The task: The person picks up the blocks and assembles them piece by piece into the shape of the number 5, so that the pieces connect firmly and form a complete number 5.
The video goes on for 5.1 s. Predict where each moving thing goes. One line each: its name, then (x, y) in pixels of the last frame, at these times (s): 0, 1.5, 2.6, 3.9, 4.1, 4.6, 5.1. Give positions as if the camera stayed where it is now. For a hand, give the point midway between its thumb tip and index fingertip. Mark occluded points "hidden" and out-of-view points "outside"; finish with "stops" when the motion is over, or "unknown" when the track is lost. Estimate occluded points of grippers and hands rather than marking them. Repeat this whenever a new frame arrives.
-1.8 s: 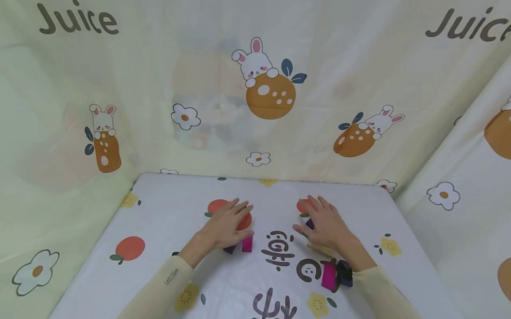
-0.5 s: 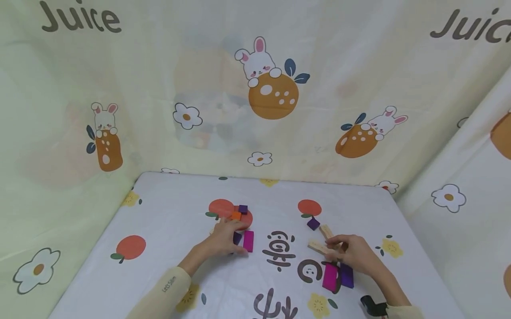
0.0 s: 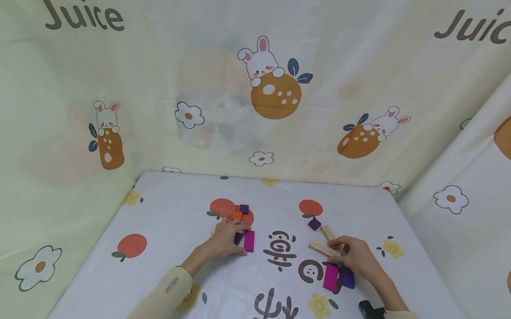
magenta rectangular block: (249, 241) (255, 238) (256, 237) (261, 233) (261, 233) (263, 230) (265, 227)
long wooden block: (322, 248) (310, 243) (304, 242) (294, 231) (295, 231) (287, 226) (283, 225)
left hand: (258, 238) (264, 236) (265, 235) (269, 231) (269, 230) (271, 227) (273, 224)
right hand: (333, 249) (321, 243) (320, 240) (311, 231) (311, 231) (304, 225) (300, 223)

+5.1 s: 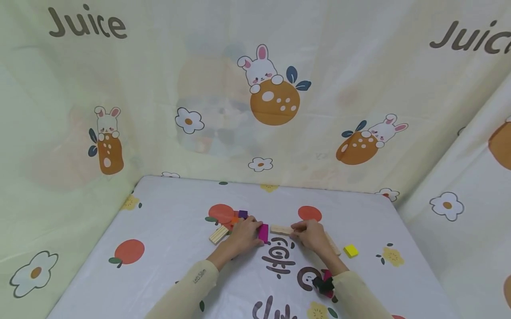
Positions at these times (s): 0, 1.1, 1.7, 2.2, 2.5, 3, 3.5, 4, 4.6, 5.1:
long wooden block: (219, 234) (219, 234) (219, 234) (219, 234) (219, 234) (218, 234) (219, 235) (221, 232) (233, 237) (245, 254)
long wooden block: (332, 243) (332, 243) (332, 243) (332, 243) (332, 243) (330, 243) (331, 243) (334, 246) (329, 246) (312, 253)
left hand: (271, 230) (272, 228) (246, 220) (231, 230) (233, 233) (230, 232) (229, 232) (230, 230) (242, 235) (256, 253)
right hand: (299, 229) (298, 227) (335, 229) (344, 242) (342, 244) (340, 246) (340, 246) (341, 246) (337, 245) (323, 251)

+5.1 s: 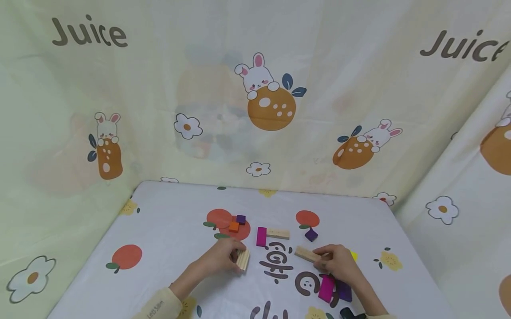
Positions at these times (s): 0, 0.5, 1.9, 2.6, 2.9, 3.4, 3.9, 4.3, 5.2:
long wooden block: (243, 259) (251, 266) (260, 255) stops
long wooden block: (308, 255) (303, 256) (296, 257) (289, 258) (286, 258) (282, 258) stops
left hand: (253, 257) (262, 263) (270, 255) (270, 253) (270, 253) (270, 252) (270, 253) (270, 253) (273, 249)
right hand: (321, 255) (318, 254) (312, 256) (305, 257) (302, 257) (298, 255) stops

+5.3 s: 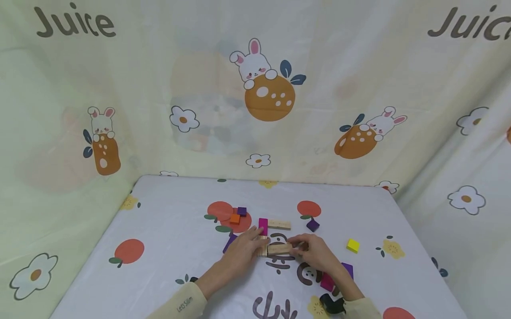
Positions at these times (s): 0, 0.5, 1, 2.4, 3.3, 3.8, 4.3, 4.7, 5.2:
small purple square block: (313, 225) (313, 225) (313, 225) (312, 226) (305, 225) (299, 227) (295, 227) stops
right hand: (296, 244) (296, 245) (306, 237) (320, 224) (312, 223) (305, 226) stops

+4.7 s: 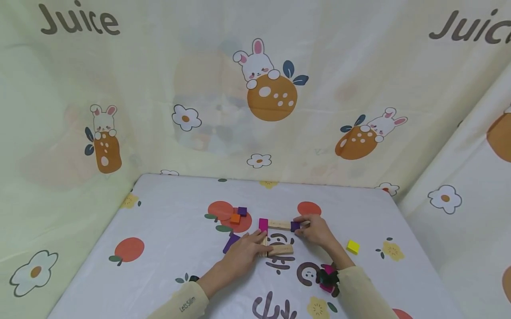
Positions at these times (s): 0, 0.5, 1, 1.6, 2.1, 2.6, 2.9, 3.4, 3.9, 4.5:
small yellow square block: (353, 246) (353, 246) (353, 246) (353, 246) (352, 246) (352, 245) (345, 245) (326, 241) (309, 246) (308, 246)
right hand: (302, 225) (306, 223) (335, 223) (357, 239) (359, 244) (359, 244) (353, 243) (334, 241) (316, 245) (315, 243)

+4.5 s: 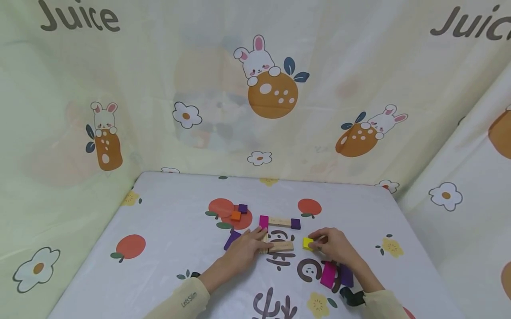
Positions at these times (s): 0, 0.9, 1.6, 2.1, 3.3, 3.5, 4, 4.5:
right hand: (316, 240) (307, 242) (306, 241) (327, 242) (348, 268) stops

